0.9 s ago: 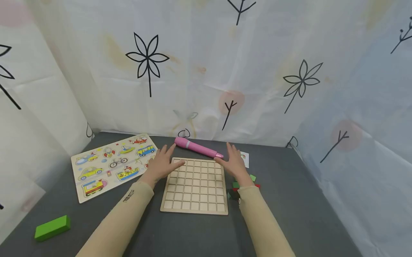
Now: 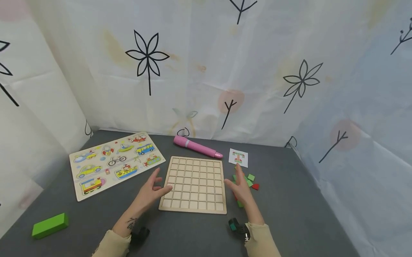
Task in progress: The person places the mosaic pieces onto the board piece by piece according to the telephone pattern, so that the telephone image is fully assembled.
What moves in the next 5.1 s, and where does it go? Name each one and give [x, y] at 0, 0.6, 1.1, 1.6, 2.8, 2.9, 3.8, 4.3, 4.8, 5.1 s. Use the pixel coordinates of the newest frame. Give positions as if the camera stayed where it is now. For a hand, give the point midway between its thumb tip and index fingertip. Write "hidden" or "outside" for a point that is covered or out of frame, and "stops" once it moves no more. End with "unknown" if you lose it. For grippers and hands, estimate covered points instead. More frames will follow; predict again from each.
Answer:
green square tile: [240, 204] [240, 204] [240, 204] [241, 201] [219, 172] [217, 172] [210, 175] stops
left hand: [163, 178] [165, 192] [164, 199] stops
right hand: [231, 171] [243, 175] [242, 200] [241, 207] [219, 173] [217, 173] [210, 174] [211, 175] [243, 172] [254, 183]

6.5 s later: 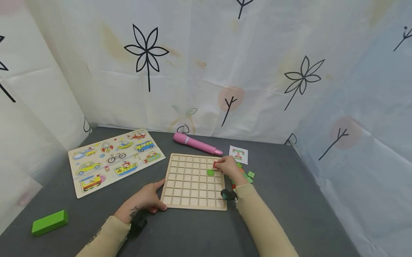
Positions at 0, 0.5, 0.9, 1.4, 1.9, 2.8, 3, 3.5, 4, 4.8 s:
green square tile: [251, 174] [251, 174] [251, 174] [251, 174] [251, 174] [251, 170] [245, 163] [212, 158] [205, 164] [203, 166]
right hand: [214, 165] [211, 166] [209, 167] [213, 162] [246, 164] [251, 172] [245, 165] [212, 159] [204, 164] [212, 157]

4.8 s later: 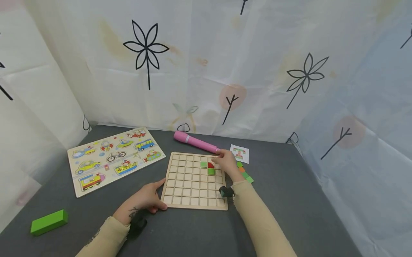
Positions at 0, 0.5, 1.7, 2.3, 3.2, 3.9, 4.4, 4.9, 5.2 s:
green square tile: [239, 164] [238, 165] [212, 151] [197, 162] stops
green square tile: [249, 192] [249, 192] [249, 192] [249, 192] [249, 192] [249, 192] [249, 192] [250, 192] [246, 182]
right hand: [213, 156] [238, 158] [212, 152] [195, 162] [204, 156] [248, 184] [251, 194] [251, 195] [246, 184]

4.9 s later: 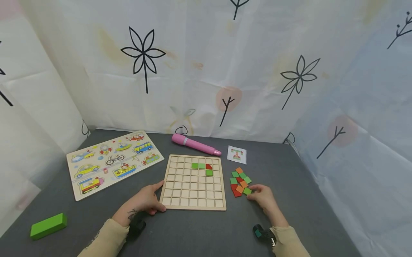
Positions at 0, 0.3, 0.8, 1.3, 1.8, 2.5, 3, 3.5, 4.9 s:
green square tile: [247, 191] [244, 181] [214, 161] [192, 159] [189, 164] stops
red quarter-circle tile: [239, 179] [239, 179] [239, 179] [239, 179] [239, 179] [239, 179] [239, 179] [239, 179] [234, 172]
right hand: [248, 195] [244, 184] [214, 163] [191, 160] [187, 164] [187, 158] [219, 164] [237, 183] [234, 175]

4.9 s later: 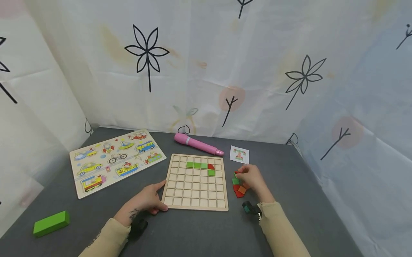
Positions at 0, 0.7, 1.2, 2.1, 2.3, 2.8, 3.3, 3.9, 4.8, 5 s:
red quarter-circle tile: [236, 173] [192, 156] [182, 162] stops
green square tile: [250, 180] [250, 180] [250, 180] [250, 180] [250, 180] [250, 180] [250, 180] [250, 180] [247, 172] [232, 163]
right hand: [237, 176] [192, 157] [182, 161] [180, 161] [186, 157] [226, 162] [255, 177] [253, 184] [247, 175] [231, 166]

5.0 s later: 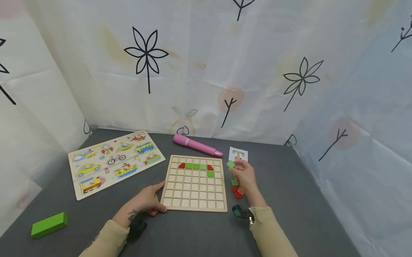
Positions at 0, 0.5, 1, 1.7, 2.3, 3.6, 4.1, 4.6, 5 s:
green square tile: [230, 164] [190, 165] [183, 171] stops
orange square tile: [241, 191] [241, 191] [241, 191] [241, 191] [241, 191] [241, 191] [242, 188] [228, 168] [204, 167]
right hand: [230, 167] [190, 167] [182, 169] [181, 168] [221, 165] [243, 195] [244, 193] [228, 171] [204, 169]

